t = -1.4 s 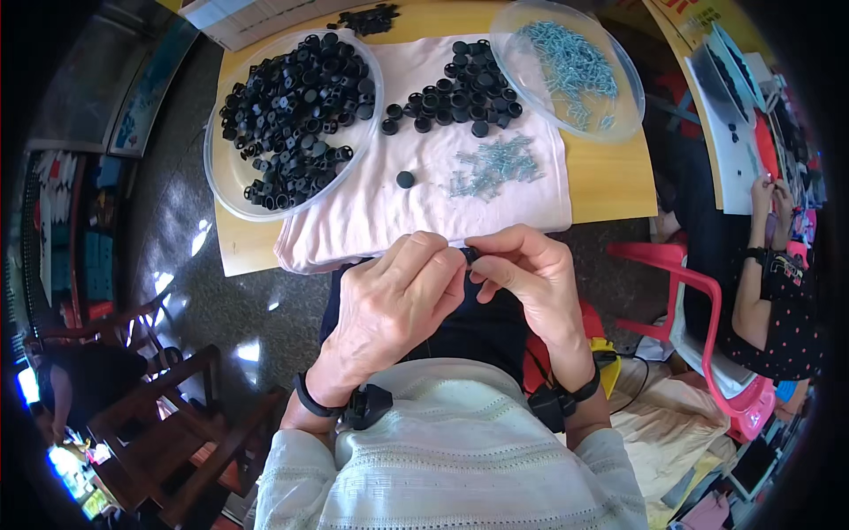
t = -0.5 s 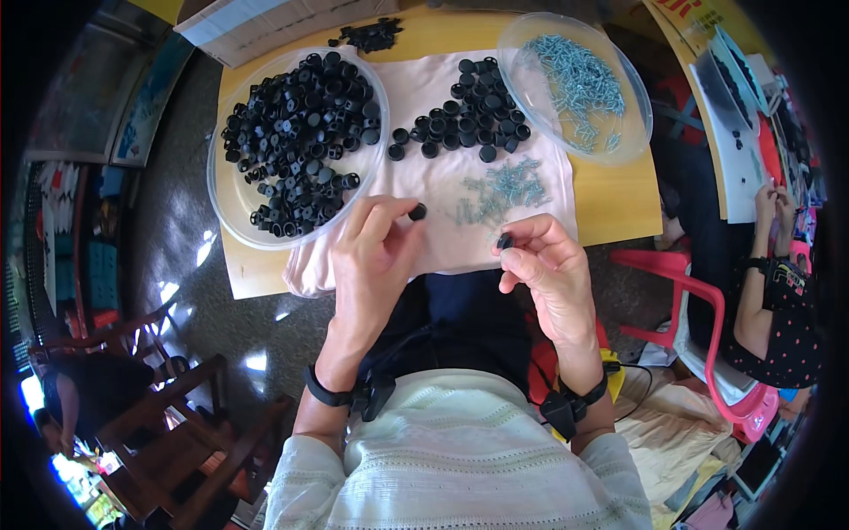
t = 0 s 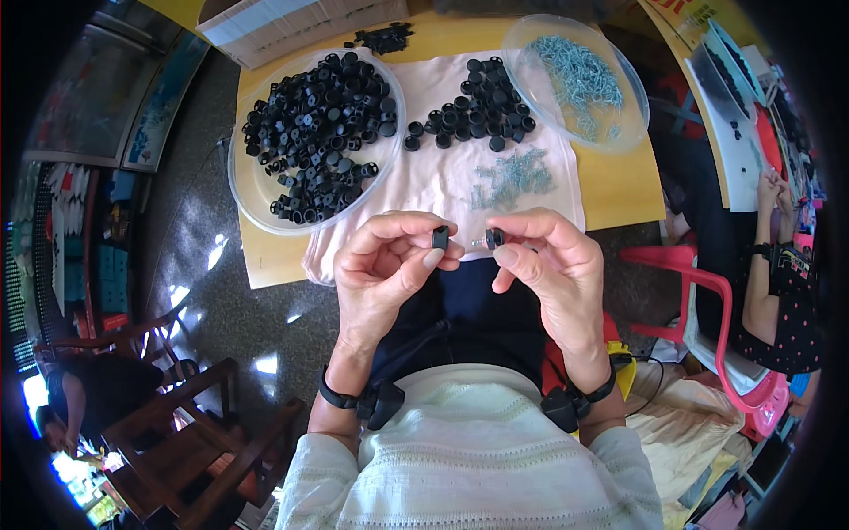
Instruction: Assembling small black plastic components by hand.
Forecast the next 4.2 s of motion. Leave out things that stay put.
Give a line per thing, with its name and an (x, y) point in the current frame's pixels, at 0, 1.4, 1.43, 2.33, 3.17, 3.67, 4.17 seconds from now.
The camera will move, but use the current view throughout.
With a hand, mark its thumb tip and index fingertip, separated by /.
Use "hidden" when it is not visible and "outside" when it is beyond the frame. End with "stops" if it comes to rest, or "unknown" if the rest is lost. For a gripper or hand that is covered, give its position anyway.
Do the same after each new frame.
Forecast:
black round plastic cap: (440, 238) (419, 246) (420, 246) (454, 247) (449, 238) (447, 239) (465, 235)
small black plastic insert: (494, 238) (431, 248) (432, 246) (465, 240) (459, 235) (454, 235) (473, 232)
left hand: (434, 252)/(428, 217) (408, 262)/(407, 227) (411, 262)/(410, 228) (448, 265)/(445, 235) (447, 260)/(442, 231) (448, 260)/(439, 244) (463, 256)/(450, 236)
right hand: (505, 254)/(492, 224) (453, 262)/(442, 228) (454, 262)/(444, 229) (478, 245)/(466, 222) (471, 254)/(468, 222) (467, 252)/(462, 219) (481, 250)/(480, 221)

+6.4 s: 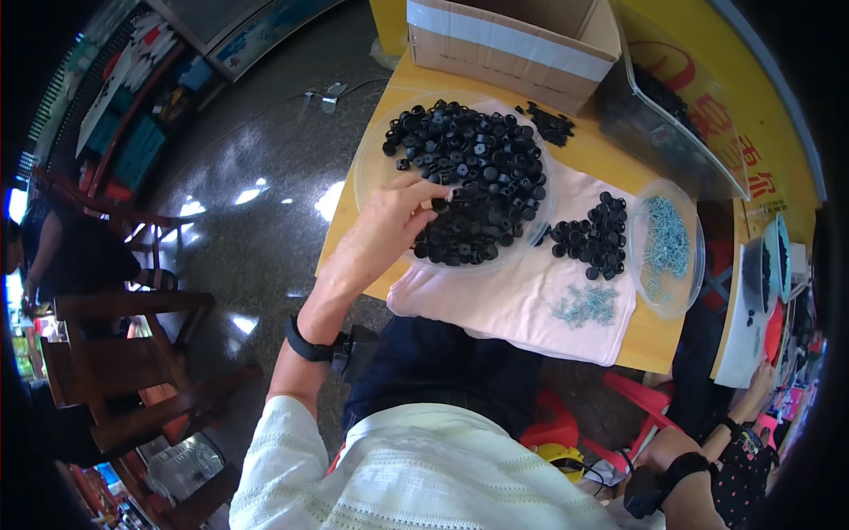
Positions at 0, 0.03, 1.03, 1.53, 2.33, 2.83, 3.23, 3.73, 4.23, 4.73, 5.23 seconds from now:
small black plastic insert: hidden hidden hidden (490, 251) (534, 310) (554, 339) (553, 334) (550, 342) (547, 347) (533, 349) (538, 347)
small metal spring: hidden hidden hidden hidden hidden hidden hidden (543, 332) (539, 351) (531, 352) hidden
left hand: (430, 214)/(445, 195) (427, 214)/(442, 195) (432, 202)/(439, 184) (473, 257)/(477, 240) (528, 354)/(529, 347) (533, 311)/(544, 304) (529, 316)/(533, 303) (534, 335)/(536, 325) (519, 354)/(533, 350) (510, 355)/(527, 351) (521, 349)/(527, 340)

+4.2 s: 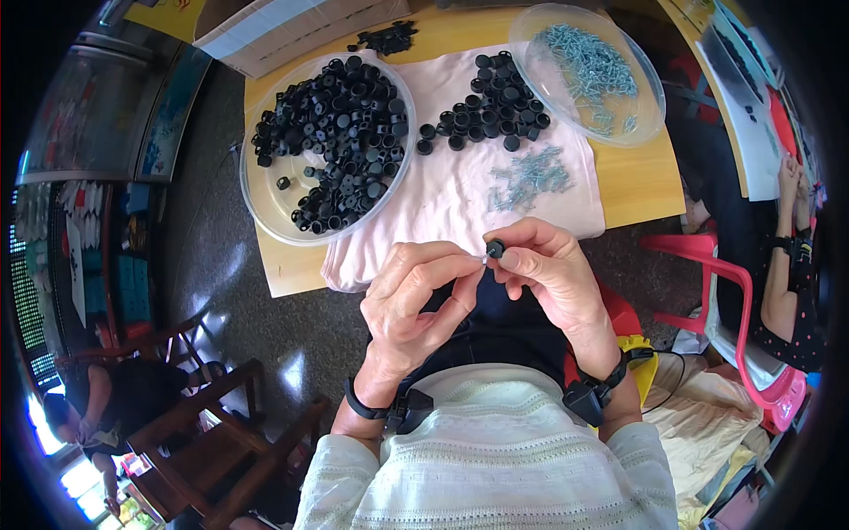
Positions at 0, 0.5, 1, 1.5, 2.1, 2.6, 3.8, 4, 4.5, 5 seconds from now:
small black plastic insert: (495, 249) (482, 259) (488, 254) (512, 237) (538, 235) (538, 228) (469, 247) (467, 247) (465, 247) (482, 242)
small metal spring: (483, 258) (474, 264) hidden hidden (523, 238) (522, 229) (454, 251) (452, 251) hidden hidden
black round plastic cap: (456, 142) (456, 142) (456, 142) (456, 142) (456, 142) (479, 203) (435, 254) (440, 252) (450, 247) (468, 248)
left hand: (467, 273)/(468, 262) (458, 279)/(461, 266) (471, 266)/(466, 254) (493, 253)/(495, 239) (458, 160)/(440, 146) (487, 220)/(474, 193) (424, 266)/(427, 232) (429, 264)/(432, 228) (440, 262)/(440, 227) (461, 260)/(457, 227)
right hand: (509, 255)/(489, 239) (494, 268)/(480, 248) (502, 262)/(484, 244) (525, 238)/(508, 225) (538, 250)/(540, 224) (535, 245)/(539, 212) (481, 262)/(478, 229) (480, 262)/(475, 232) (480, 259)/(476, 232) (499, 258)/(489, 228)

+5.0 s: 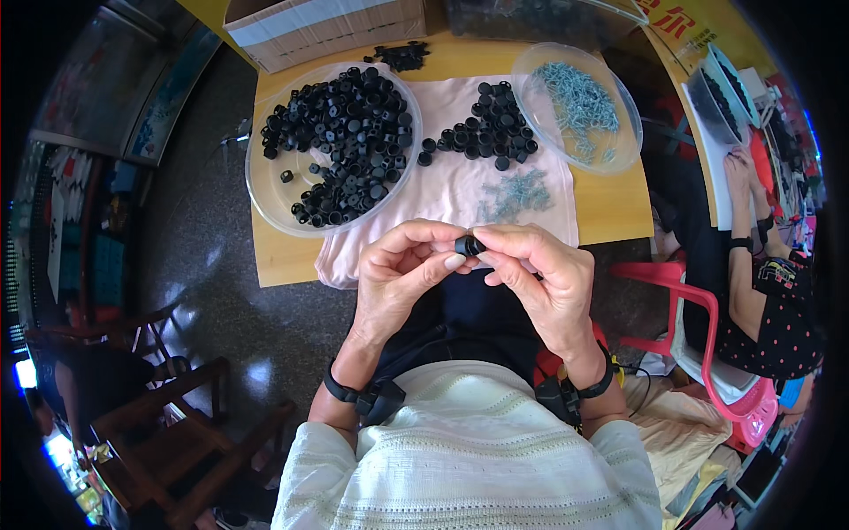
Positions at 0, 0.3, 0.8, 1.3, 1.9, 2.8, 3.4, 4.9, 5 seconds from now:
black round plastic cap: (466, 246) (463, 248) (466, 245) (480, 247) (488, 247) hidden hidden hidden hidden
black round plastic cap: (287, 176) (287, 176) (287, 176) (287, 176) (287, 176) (287, 176) (302, 179) (430, 216) (430, 216)
small black plastic insert: (314, 168) (314, 168) (314, 168) (314, 168) (314, 168) (314, 168) (314, 168) (355, 182) (415, 233)
left hand: (456, 259)/(453, 230) (456, 262)/(454, 233) (462, 265)/(456, 245) (471, 266)/(463, 250) (479, 261)/(470, 248) (303, 185)/(298, 177) (309, 189)/(301, 174) (349, 198)/(342, 181) (414, 251)/(407, 223)
right hand: (490, 259)/(484, 231) (487, 257)/(480, 232) (490, 249)/(482, 226) (494, 263)/(490, 225) (497, 258)/(498, 234) outside (492, 184)/(483, 154) (461, 245)/(452, 228) (449, 259)/(438, 246)

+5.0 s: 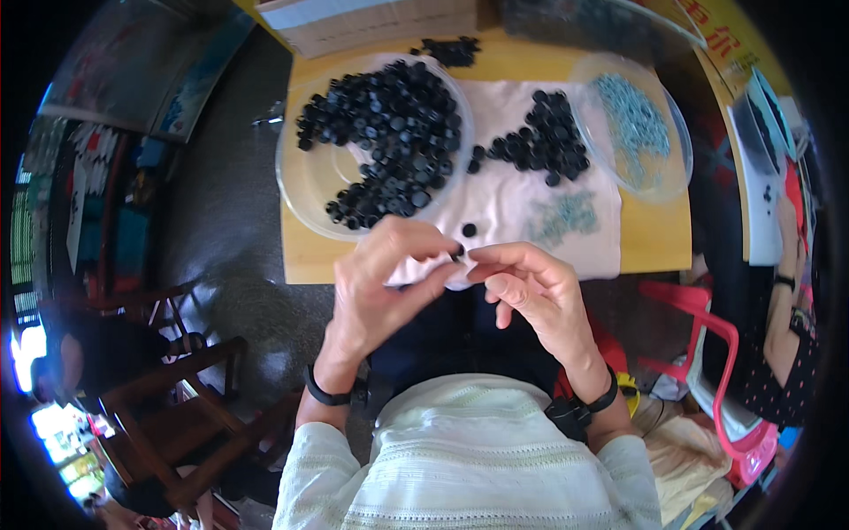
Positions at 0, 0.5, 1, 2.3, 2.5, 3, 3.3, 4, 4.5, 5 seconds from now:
black round plastic cap: (470, 229) (470, 229) (470, 229) (470, 229) (470, 229) (470, 229) (478, 241) (530, 291) (509, 282) (512, 278)
small black plastic insert: (456, 252) (528, 299) (545, 270) (546, 290) (541, 294) (523, 277) (531, 276) (541, 315) (540, 284) (531, 279)
small metal spring: hidden hidden hidden (535, 291) (526, 287) (510, 279) (518, 277) (525, 316) (524, 285) hidden
left hand: (453, 269)/(449, 241) (511, 309)/(523, 289) (502, 246)/(499, 234) (514, 299)/(526, 299) (517, 305)/(524, 299) (458, 255)/(452, 232) (470, 254)/(470, 232) (512, 305)/(522, 271) (490, 290)/(491, 261) (496, 290)/(494, 259)
right hand: (488, 280)/(477, 265) (538, 303)/(520, 291) (546, 282)/(542, 267) (557, 296)/(540, 280) (549, 301)/(533, 285) (528, 290)/(520, 274) (531, 291)/(529, 272) (540, 325)/(545, 300) (541, 298)/(545, 269) (531, 291)/(539, 271)

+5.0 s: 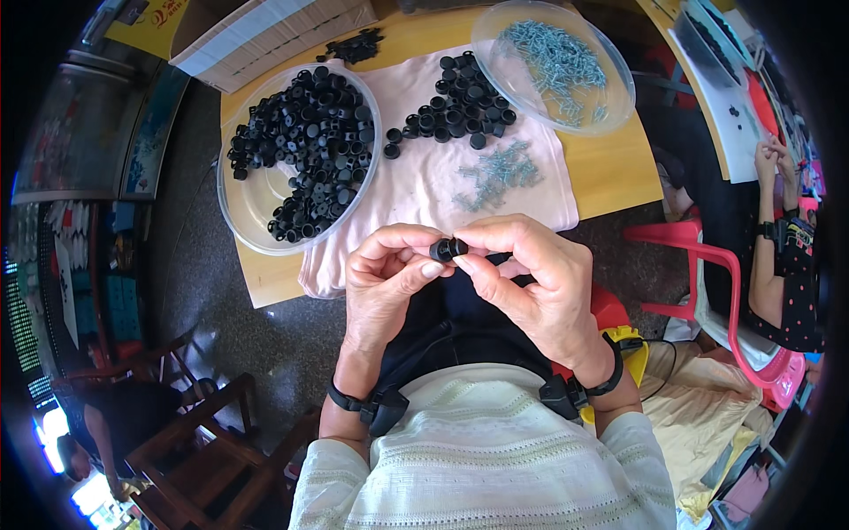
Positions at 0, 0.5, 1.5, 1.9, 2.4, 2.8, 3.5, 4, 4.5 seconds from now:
black round plastic cap: (442, 250) (450, 252) (454, 243) (453, 238) (466, 238) (444, 172) hidden hidden hidden
small black plastic insert: (458, 246) (461, 247) (463, 238) (461, 233) (470, 234) (453, 172) hidden hidden hidden
left hand: (436, 267)/(427, 236) (446, 268)/(440, 239) (450, 261)/(445, 232) (452, 258)/(445, 235) (463, 254)/(452, 240) (418, 244)/(397, 210) (292, 191)/(288, 180) (300, 185)/(297, 173) (337, 199)/(331, 188)
right hand: (468, 260)/(467, 235) (475, 262)/(473, 234) (473, 257)/(469, 226) (472, 257)/(468, 217) (477, 248)/(478, 220) (457, 189)/(458, 158) (464, 25)/outside (494, 191)/(485, 169) (423, 223)/(412, 202)

